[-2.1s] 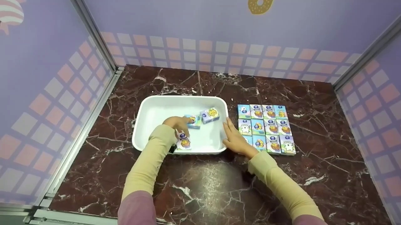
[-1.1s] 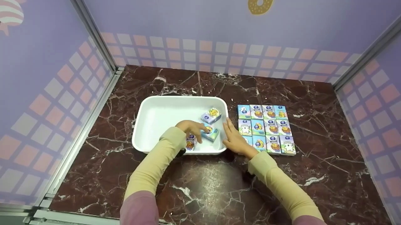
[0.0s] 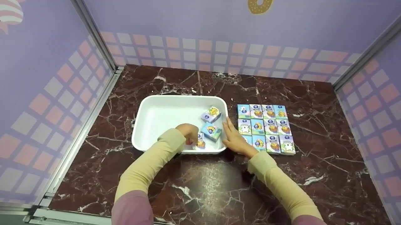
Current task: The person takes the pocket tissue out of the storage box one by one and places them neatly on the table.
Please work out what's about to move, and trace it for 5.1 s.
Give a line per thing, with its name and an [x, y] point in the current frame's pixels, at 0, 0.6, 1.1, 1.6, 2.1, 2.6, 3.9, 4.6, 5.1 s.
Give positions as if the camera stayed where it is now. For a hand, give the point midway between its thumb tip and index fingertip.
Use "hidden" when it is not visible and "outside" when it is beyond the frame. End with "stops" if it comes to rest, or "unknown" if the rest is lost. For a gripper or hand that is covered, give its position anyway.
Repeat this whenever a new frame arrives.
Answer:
left hand: [191, 141] [192, 128] [172, 121] [150, 121] [142, 120] [137, 120] stops
right hand: [222, 128] [222, 128] [221, 128] [221, 128] [221, 129] [221, 129] [205, 135] [200, 137] [197, 138]

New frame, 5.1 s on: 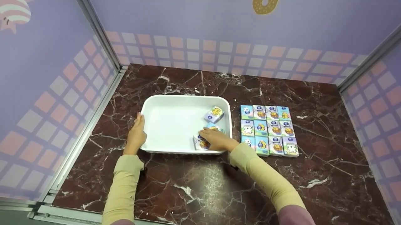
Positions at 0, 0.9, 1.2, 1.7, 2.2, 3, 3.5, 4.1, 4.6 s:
lilac tissue pack with orange cartoon: [202, 142] [201, 140] [208, 132] [226, 127] [240, 133] [245, 154] [244, 163] [247, 164] [248, 164]
right hand: [200, 138] [200, 136] [207, 130] [223, 123] [236, 128] [241, 151] [241, 160] [244, 164] [245, 165]

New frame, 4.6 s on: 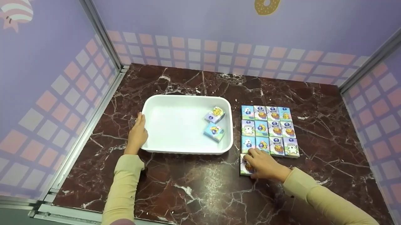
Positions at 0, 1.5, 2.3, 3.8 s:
right hand: [246, 166] [223, 133] [213, 127] [209, 128]

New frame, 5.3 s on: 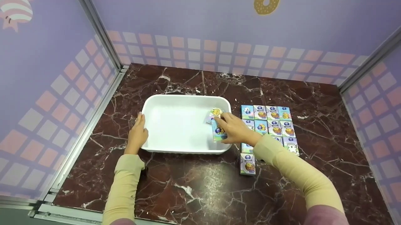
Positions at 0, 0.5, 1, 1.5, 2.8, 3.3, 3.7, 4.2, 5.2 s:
blue tissue pack: [220, 130] [228, 134] [237, 142] [247, 150] [263, 165] stops
right hand: [215, 127] [222, 131] [232, 139] [243, 147] [261, 165] [259, 164] [257, 162] [258, 160] [233, 132]

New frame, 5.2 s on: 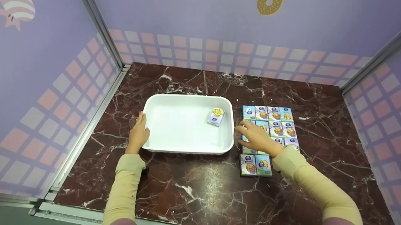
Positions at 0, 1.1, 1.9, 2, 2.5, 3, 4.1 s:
lilac tissue pack with yellow cartoon: [216, 116] [215, 117] [215, 117] [215, 117] [215, 117] [216, 121] [213, 126]
right hand: [234, 132] [218, 120] [213, 115] [212, 115] [213, 114] [213, 119] [208, 117]

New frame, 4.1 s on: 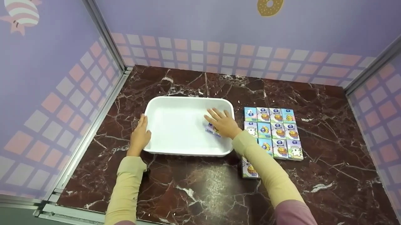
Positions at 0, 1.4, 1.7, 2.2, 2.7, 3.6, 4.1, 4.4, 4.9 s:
lilac tissue pack with yellow cartoon: [214, 128] [213, 127] [215, 123] [223, 123] [231, 130] [253, 147] [267, 156] [273, 161] [279, 168]
right hand: [209, 119] [211, 124] [215, 120] [222, 120] [229, 126] [252, 145] [266, 155] [274, 160] [283, 167]

